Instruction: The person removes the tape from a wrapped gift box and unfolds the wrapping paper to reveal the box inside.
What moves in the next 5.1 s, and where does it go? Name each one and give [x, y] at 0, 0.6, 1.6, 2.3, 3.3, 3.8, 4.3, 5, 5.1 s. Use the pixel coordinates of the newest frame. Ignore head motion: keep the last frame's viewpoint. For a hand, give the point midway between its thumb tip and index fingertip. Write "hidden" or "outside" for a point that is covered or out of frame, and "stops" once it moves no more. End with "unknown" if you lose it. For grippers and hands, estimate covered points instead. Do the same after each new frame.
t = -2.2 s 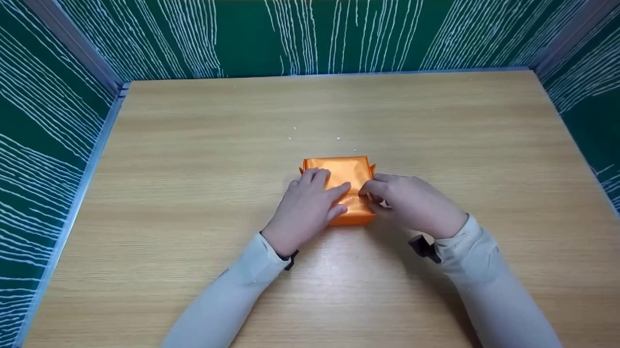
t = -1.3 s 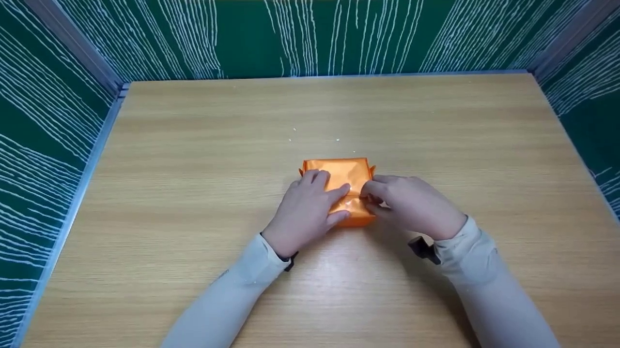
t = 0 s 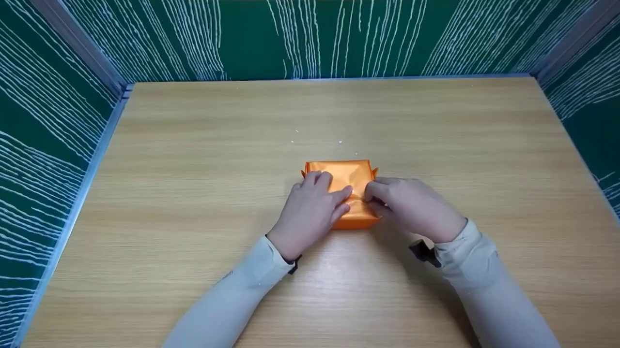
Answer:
right hand: [383, 204] [382, 203] [380, 203] [381, 201] [382, 203] [383, 198] [390, 198] [408, 183] [398, 182]

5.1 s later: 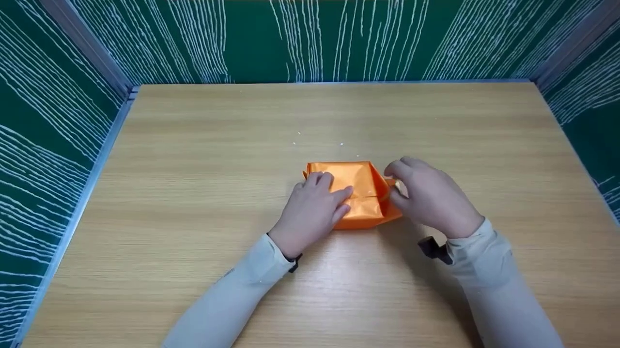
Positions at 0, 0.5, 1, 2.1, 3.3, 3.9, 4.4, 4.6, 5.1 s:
left hand: [363, 196] [364, 196] [360, 195] [325, 180] [327, 197] [325, 214] [326, 211] [330, 213] [324, 211]
right hand: [398, 183] [373, 206] stops

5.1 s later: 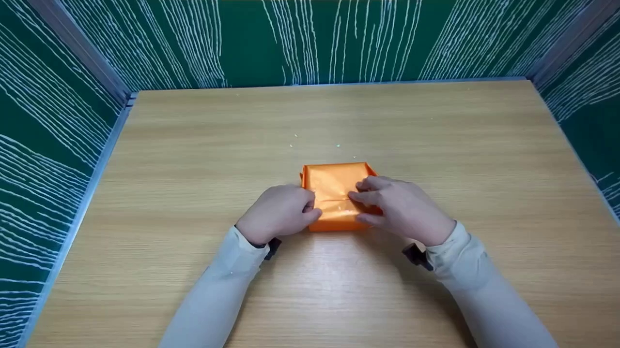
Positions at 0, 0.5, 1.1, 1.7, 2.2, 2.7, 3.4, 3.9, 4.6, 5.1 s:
left hand: [320, 213] [317, 212] [323, 215] [315, 215] [313, 214] [314, 214] [305, 208] [292, 213] [300, 204] [298, 216]

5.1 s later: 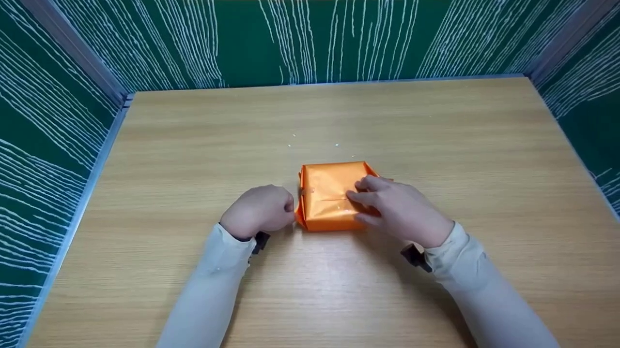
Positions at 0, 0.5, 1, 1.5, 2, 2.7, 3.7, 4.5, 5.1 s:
left hand: [297, 215] [316, 180] [320, 197] [324, 194] [321, 194] stops

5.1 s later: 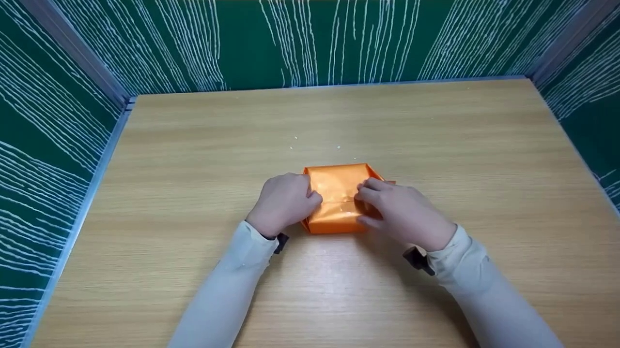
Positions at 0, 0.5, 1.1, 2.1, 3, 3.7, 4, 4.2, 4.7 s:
left hand: [319, 196] [323, 194] [321, 192] [316, 190] [314, 189] [311, 190] [308, 190] [305, 190] [292, 193]

